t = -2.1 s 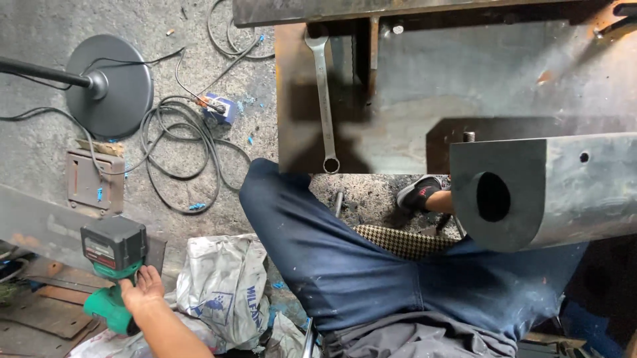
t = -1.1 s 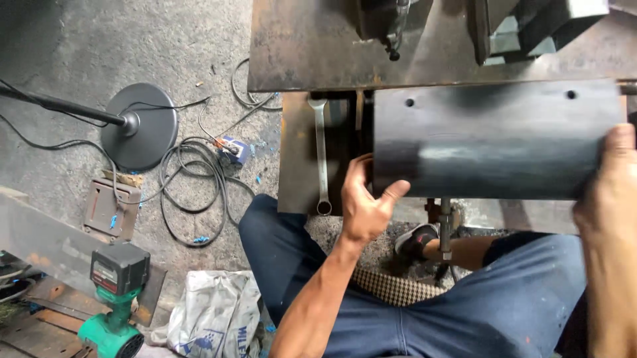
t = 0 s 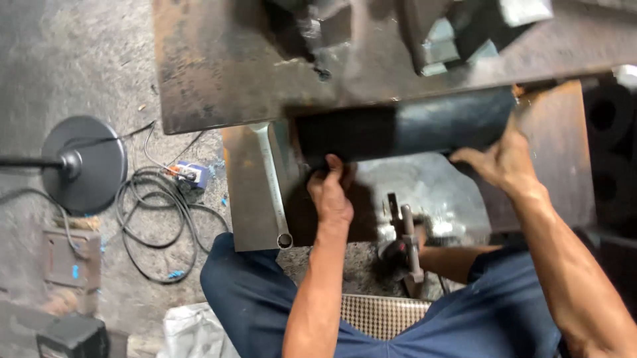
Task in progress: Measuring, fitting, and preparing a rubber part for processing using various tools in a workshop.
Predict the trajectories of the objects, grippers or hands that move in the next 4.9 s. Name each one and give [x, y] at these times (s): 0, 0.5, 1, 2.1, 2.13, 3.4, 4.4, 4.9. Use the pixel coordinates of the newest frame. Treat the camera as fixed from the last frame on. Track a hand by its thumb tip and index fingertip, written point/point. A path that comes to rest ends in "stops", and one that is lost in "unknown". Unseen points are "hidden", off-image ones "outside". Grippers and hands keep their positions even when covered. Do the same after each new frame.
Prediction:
black D-shaped rubber part: [403, 127] [371, 126] [378, 122] [365, 125] [365, 125] [382, 133] [381, 129] [387, 132]
small steel spacer plate: hidden outside hidden [513, 85] stops
left hand: [333, 155]/[335, 154] [323, 150]/[324, 161] [333, 141]/[331, 143] [513, 132]/[530, 120] [512, 131]/[528, 119] [509, 138]/[533, 115] [505, 128]/[524, 111] [502, 135]/[525, 111]
right hand: [452, 156]/[488, 105] [595, 34]/[585, 30] unknown

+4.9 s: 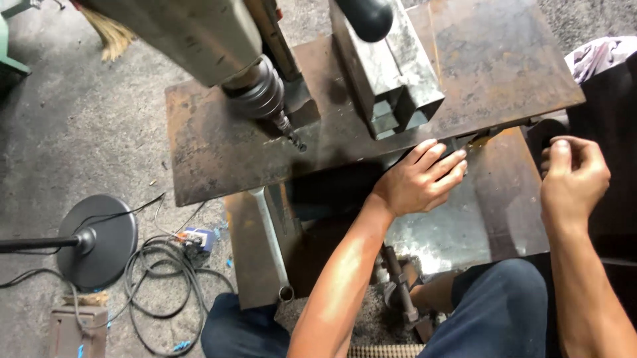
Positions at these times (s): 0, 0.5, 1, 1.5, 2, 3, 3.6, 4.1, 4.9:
black D-shaped rubber part: [358, 186] [376, 151] stops
welded square steel tubes: [388, 70] [379, 138] [371, 203] [357, 207] [371, 201] [387, 184] [383, 192] [383, 190] [385, 195]
long steel clamp bolt: [400, 286] [400, 286] [375, 257] [385, 257] [378, 265] [403, 249] [394, 247] stops
left hand: [448, 187]/[461, 166] [397, 222]/[388, 209] [386, 276]/[386, 275] [386, 279]/[402, 278] [402, 299]/[379, 294] [363, 195]/[388, 170] [359, 197]/[383, 172] [358, 199]/[384, 172] [360, 205]/[386, 177]

